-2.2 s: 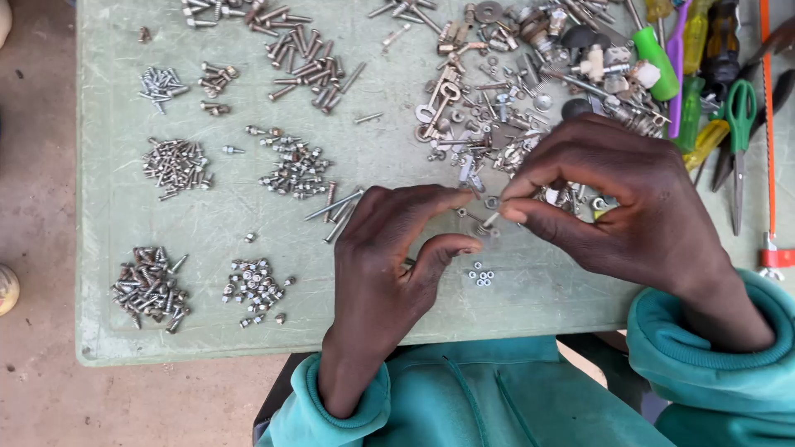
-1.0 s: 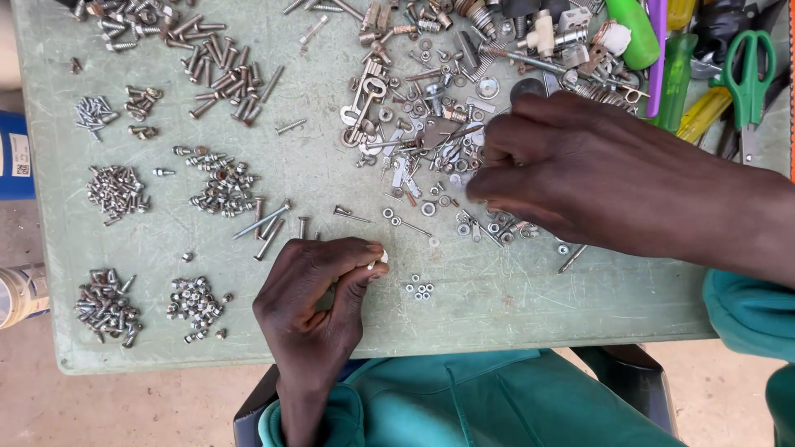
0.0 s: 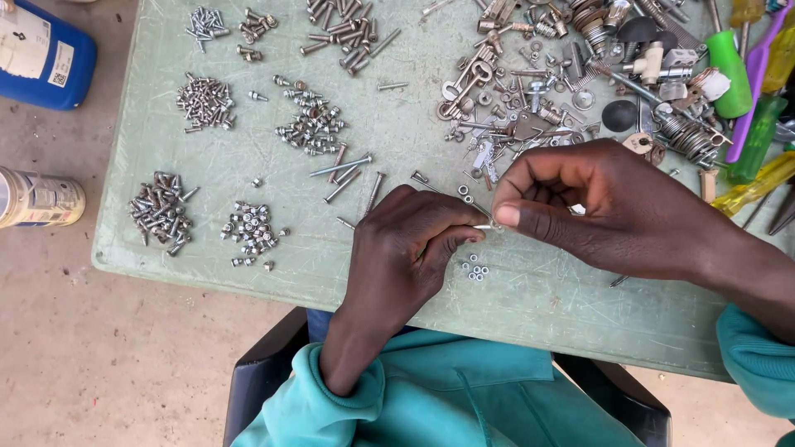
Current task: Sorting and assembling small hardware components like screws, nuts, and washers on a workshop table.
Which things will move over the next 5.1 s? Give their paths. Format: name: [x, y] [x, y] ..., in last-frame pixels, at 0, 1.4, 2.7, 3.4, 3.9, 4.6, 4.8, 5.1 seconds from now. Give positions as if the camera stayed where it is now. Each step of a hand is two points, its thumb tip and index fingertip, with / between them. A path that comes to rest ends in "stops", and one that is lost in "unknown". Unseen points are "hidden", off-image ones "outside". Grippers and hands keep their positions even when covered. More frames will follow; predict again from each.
right hand: [499, 215]/[503, 226] [498, 228]/[505, 236] [614, 173]/[622, 172] [605, 173]/[622, 174] [581, 189]/[590, 183] [515, 237]/[514, 244] [513, 239]/[512, 248] [598, 162]/[586, 145]

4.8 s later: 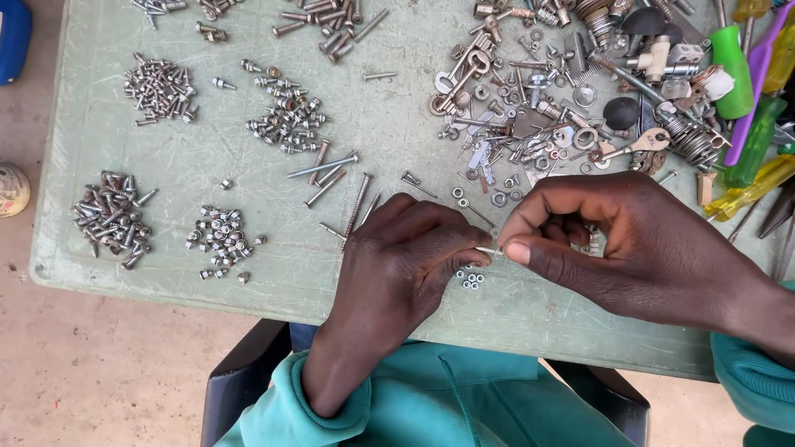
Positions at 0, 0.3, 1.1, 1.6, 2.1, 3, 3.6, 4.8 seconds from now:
small silver bolt: [487, 251] [472, 246] [457, 247] [477, 247] [487, 249] [474, 244] [469, 225] [471, 219]
small metal washer: hidden hidden hidden hidden [509, 247] [471, 241] hidden hidden
left hand: [475, 250]/[484, 249] [477, 249]/[479, 226] [465, 248]/[488, 223] [478, 246]/[478, 246] [481, 252]/[479, 244] [485, 247]/[477, 230] [456, 220]/[472, 224] [461, 221]/[472, 212]
right hand: [510, 250]/[508, 257] [605, 169]/[591, 148] [592, 191]/[617, 182] [624, 205]/[628, 208] [514, 243]/[536, 261] [492, 246]/[483, 237] [696, 138]/[699, 113] [600, 176]/[595, 180]

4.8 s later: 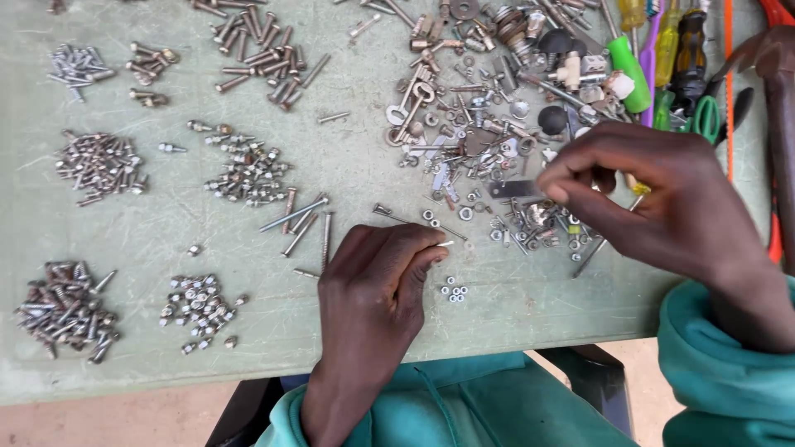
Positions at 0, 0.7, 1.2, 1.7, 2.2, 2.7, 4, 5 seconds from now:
right hand: [546, 187]/[542, 190] [467, 256]/[443, 231] [493, 204]/[492, 191] [481, 212]/[491, 204] [508, 206]/[500, 189] [488, 221]/[484, 213] [543, 164]/[527, 155] [477, 243]/[475, 248]

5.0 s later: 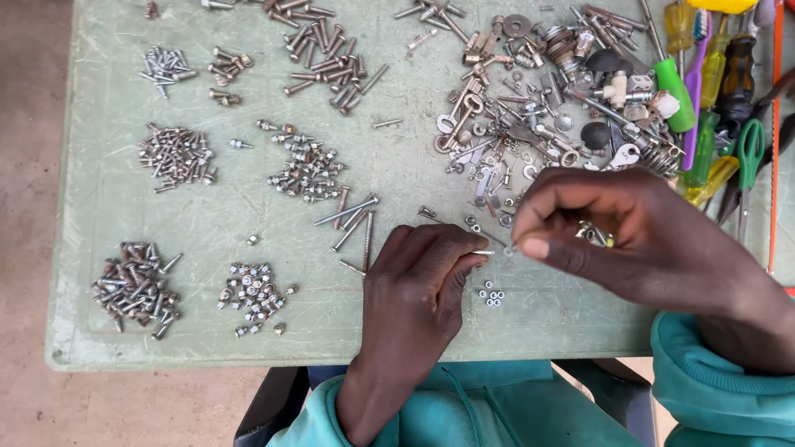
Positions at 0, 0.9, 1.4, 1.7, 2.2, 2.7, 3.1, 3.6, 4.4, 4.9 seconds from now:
left hand: [477, 254]/[483, 244] [472, 255]/[486, 243] [470, 253]/[482, 242] [472, 257]/[483, 246] [469, 253]/[482, 244] [483, 256]/[494, 263] [479, 258]/[491, 257] stops
right hand: [521, 247]/[518, 252] [572, 171]/[568, 171] [532, 187]/[543, 166] [548, 230]/[546, 228] [500, 255]/[497, 240] [580, 166]/[581, 155] [534, 167]/[529, 150] [529, 163]/[537, 156] [513, 257]/[508, 260] [558, 199]/[542, 186]

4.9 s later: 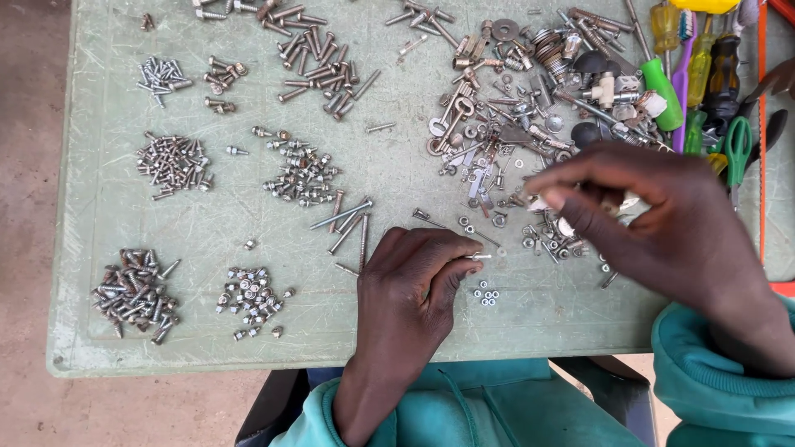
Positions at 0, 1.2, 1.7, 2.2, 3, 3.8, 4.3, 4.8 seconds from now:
small silver bolt: [478, 257] [476, 248] [480, 254] [515, 231] [487, 267] [485, 282] [481, 269] [496, 259]
small metal washer: hidden [499, 231] [488, 251] hidden hidden hidden hidden hidden
wide flat silver washer: hidden hidden hidden hidden [466, 278] [418, 252] [418, 252] hidden
left hand: [471, 257]/[479, 253] [471, 252]/[480, 245] [470, 257]/[480, 255] [455, 255]/[472, 229] [488, 267]/[492, 261] [480, 277]/[488, 275] [476, 267]/[483, 265] [489, 258]/[499, 254]
right hand: [546, 199]/[530, 186] [506, 227]/[500, 232] [494, 247]/[481, 239] [534, 211]/[544, 216] [635, 198]/[617, 183] [634, 212]/[611, 193] [594, 242]/[619, 220] [618, 222]/[623, 209]

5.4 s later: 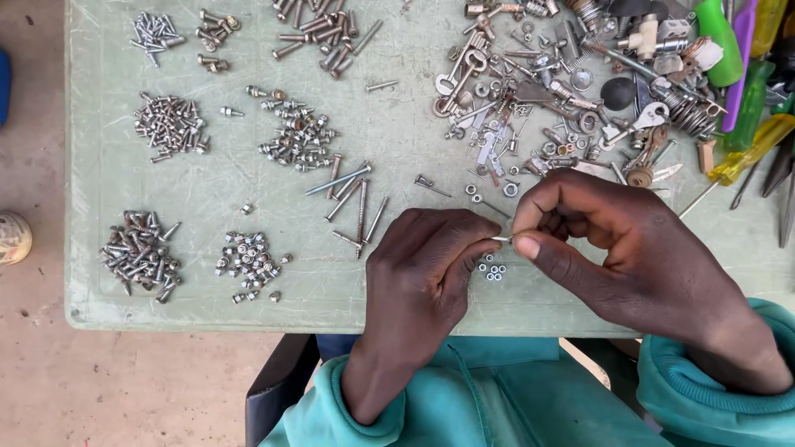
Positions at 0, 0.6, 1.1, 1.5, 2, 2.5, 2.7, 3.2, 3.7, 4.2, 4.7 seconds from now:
small metal washer: hidden hidden hidden hidden [535, 263] [499, 242] [486, 235] hidden hidden hidden hidden
left hand: [485, 238]/[495, 238] [486, 239]/[489, 231] [495, 239]/[502, 225] [481, 235]/[494, 229] [480, 240]/[497, 239] [483, 243]/[494, 238] [480, 238]/[490, 220] [492, 237]/[506, 227] [494, 237]/[506, 235] [495, 238]/[510, 229] [491, 244]/[507, 237]
right hand: [519, 241]/[520, 247] [513, 241]/[495, 227] [627, 198]/[620, 179] [606, 191]/[631, 186] [542, 273]/[552, 278] [526, 238]/[518, 245] [661, 168]/[643, 160] [671, 199]/[647, 181] [679, 255]/[674, 226] [664, 236]/[674, 228] [523, 252]/[522, 238]

